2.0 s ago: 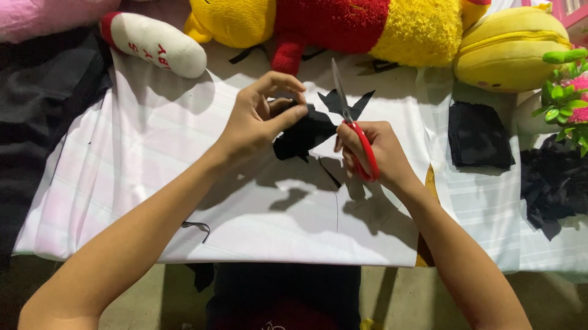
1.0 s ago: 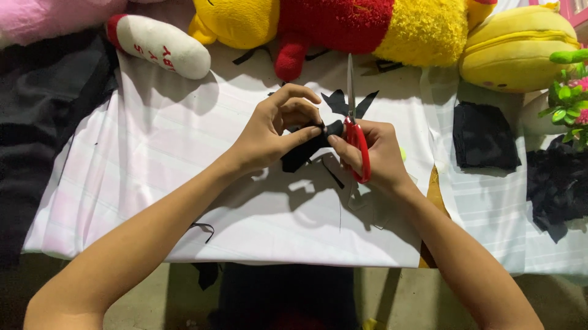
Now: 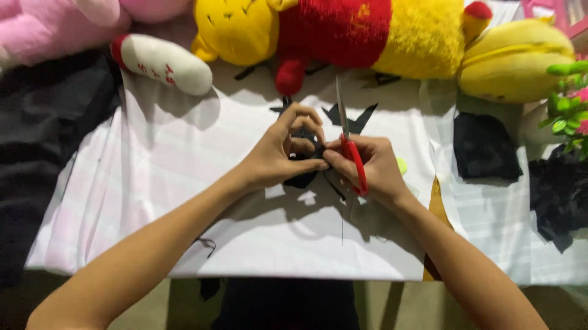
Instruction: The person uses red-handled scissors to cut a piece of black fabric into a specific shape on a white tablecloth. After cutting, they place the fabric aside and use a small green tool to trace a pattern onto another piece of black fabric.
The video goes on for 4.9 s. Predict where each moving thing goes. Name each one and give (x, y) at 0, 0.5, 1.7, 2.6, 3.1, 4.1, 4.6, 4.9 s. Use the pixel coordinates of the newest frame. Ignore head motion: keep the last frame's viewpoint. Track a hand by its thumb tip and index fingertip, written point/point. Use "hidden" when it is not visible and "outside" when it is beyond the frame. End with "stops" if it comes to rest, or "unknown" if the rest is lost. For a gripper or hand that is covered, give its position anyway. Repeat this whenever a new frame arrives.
red-handled scissors: (348, 142) (363, 131) (349, 159) (348, 159) (347, 162) (343, 163) (344, 161) (358, 138)
black fabric piece: (311, 151) (316, 154) (302, 129) (306, 135) (307, 141) (306, 143) (306, 142) (309, 149)
left hand: (325, 165)/(320, 120) (316, 154)/(321, 132) (302, 121)/(304, 95) (308, 130)/(309, 95) (308, 132)/(315, 103) (314, 138)/(318, 116) (314, 137)/(318, 116) (314, 148)/(315, 103)
right hand: (327, 158)/(326, 151) (336, 144)/(337, 143) (339, 168)/(347, 189) (338, 167)/(350, 188) (337, 172)/(349, 193) (335, 172)/(348, 192) (335, 168)/(350, 192) (343, 151)/(343, 160)

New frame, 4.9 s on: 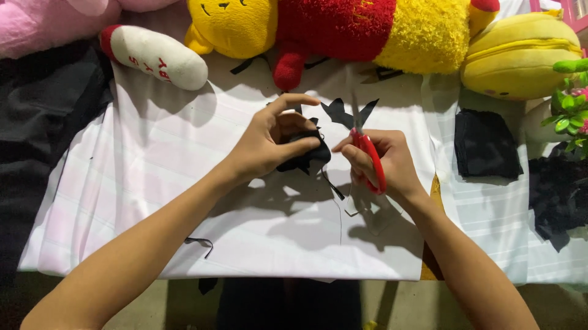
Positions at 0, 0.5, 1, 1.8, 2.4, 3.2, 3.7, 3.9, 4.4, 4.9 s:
red-handled scissors: (359, 136) (362, 135) (374, 124) (376, 122) (375, 125) (441, 114) (357, 146) (351, 150) stops
black fabric piece: (309, 147) (310, 152) (313, 139) (314, 141) (316, 139) (294, 131) (283, 120) stops
left hand: (314, 145)/(315, 99) (322, 165)/(330, 115) (314, 133)/(300, 104) (291, 116)/(312, 120) (305, 137)/(317, 138) (311, 131)/(312, 121) (306, 121)/(291, 85) (305, 118)/(285, 83) (309, 125)/(289, 85) (310, 127)/(293, 85)
right hand: (343, 149)/(343, 158) (335, 149)/(337, 150) (346, 138)/(347, 145) (351, 136)/(349, 139) (347, 137)/(346, 144) (428, 110)/(398, 134) (341, 155)/(351, 169) (337, 168)/(356, 163) (336, 170)/(353, 162) (342, 169)/(355, 162)

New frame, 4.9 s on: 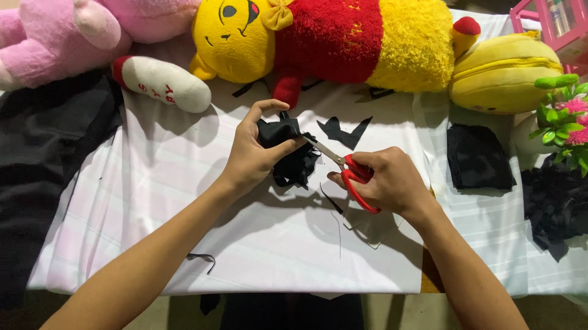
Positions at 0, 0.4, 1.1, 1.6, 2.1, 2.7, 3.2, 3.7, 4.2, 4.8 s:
left hand: (305, 143)/(287, 105) (305, 144)/(287, 105) (305, 147)/(288, 107) (305, 146)/(288, 104) (305, 138)/(286, 100) (306, 141)/(286, 103) (300, 135)/(282, 103) (296, 126)/(284, 108) (299, 131)/(287, 112) (301, 133)/(288, 115)
right hand: (338, 182)/(350, 174) (340, 182)/(349, 174) (334, 181)/(351, 177) (337, 179)/(350, 177) (335, 180)/(354, 182) (333, 179)/(350, 186) (333, 181)/(350, 182) (333, 179)/(350, 183) (333, 182)/(354, 186) (332, 182)/(351, 188)

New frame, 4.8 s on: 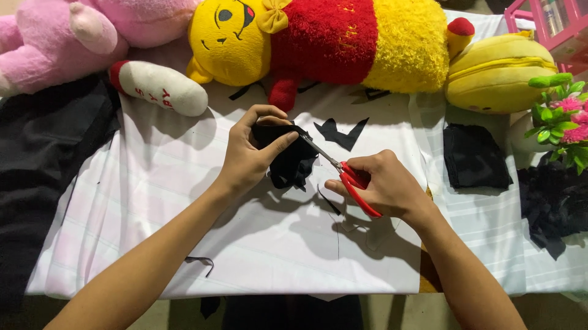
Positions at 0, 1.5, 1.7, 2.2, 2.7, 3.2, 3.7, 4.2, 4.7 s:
red-handled scissors: (342, 170) (341, 168) (341, 168) (340, 169) (340, 169) (346, 139) (340, 140) (340, 144) (343, 132)
black fabric piece: (276, 137) (281, 139) (282, 139) (283, 141) (285, 141) (289, 145) (295, 164) (295, 164) (291, 153)
left hand: (298, 135)/(285, 116) (304, 145)/(291, 119) (303, 144)/(291, 118) (304, 150)/(293, 120) (305, 150)/(293, 118) (300, 140)/(293, 112) (303, 149)/(293, 125) (305, 148)/(298, 127) (299, 137)/(286, 115)
right hand: (330, 184)/(349, 189) (331, 184)/(346, 188) (331, 183)/(346, 188) (330, 184)/(345, 188) (332, 182)/(346, 189) (345, 151)/(352, 157) (323, 175)/(324, 154) (341, 152)/(351, 151) (344, 154)/(359, 144)

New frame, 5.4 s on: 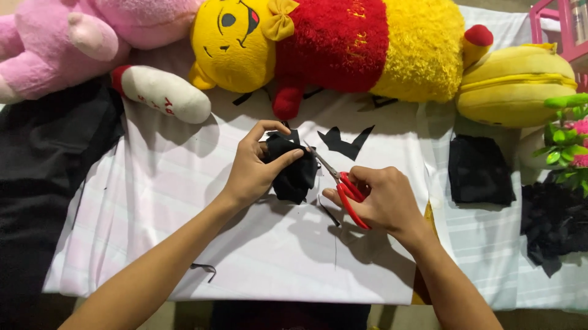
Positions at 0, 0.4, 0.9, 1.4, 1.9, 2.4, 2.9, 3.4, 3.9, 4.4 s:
red-handled scissors: (340, 180) (340, 180) (338, 179) (339, 178) (339, 178) (340, 177) (347, 139) stops
black fabric piece: (292, 169) (291, 170) (293, 170) (295, 170) (295, 171) (295, 169) (296, 169) (314, 164) (338, 190) (404, 227)
left hand: (304, 154)/(292, 131) (304, 155)/(291, 137) (304, 155)/(291, 137) (306, 155)/(293, 136) (306, 154)/(293, 135) (307, 152)/(293, 134) (299, 147)/(293, 127) (300, 154)/(297, 133) (327, 179)/(326, 133) (413, 218)/(426, 202)
right hand: (330, 193)/(354, 194) (329, 193)/(351, 194) (327, 195)/(347, 188) (327, 193)/(349, 191) (328, 190)/(351, 193) (329, 189)/(349, 195) (346, 166)/(354, 143) (341, 168)/(342, 167) (354, 182)/(348, 175) (419, 229)/(416, 208)

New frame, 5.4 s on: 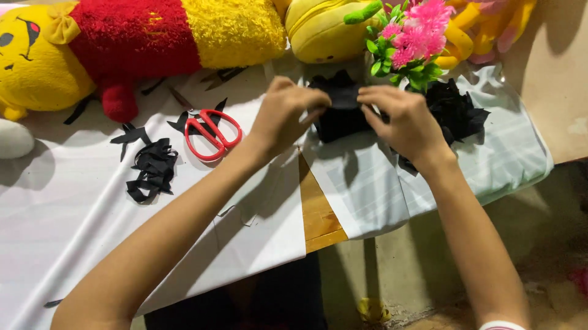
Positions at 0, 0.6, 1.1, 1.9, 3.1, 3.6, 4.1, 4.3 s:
black fabric piece: (342, 104) (331, 110) (333, 107) (335, 107) (319, 111) stops
bunch of black fabric scraps: (153, 169) (153, 169) (153, 169) (153, 169) (153, 169) (180, 161) (138, 163) (136, 165)
left hand: (324, 116)/(330, 99) (322, 137)/(326, 127) (326, 138)/(330, 130) (329, 140)/(338, 114) (297, 99)/(295, 93) (187, 183)/(178, 138) (148, 168)/(146, 138) (145, 169)/(147, 154)
right hand: (353, 113)/(350, 102) (354, 130)/(357, 118) (346, 127)/(350, 115) (351, 126)/(346, 119) (311, 122)/(316, 122) (197, 177)/(196, 137) (189, 163)/(178, 152) (157, 176)/(155, 141)

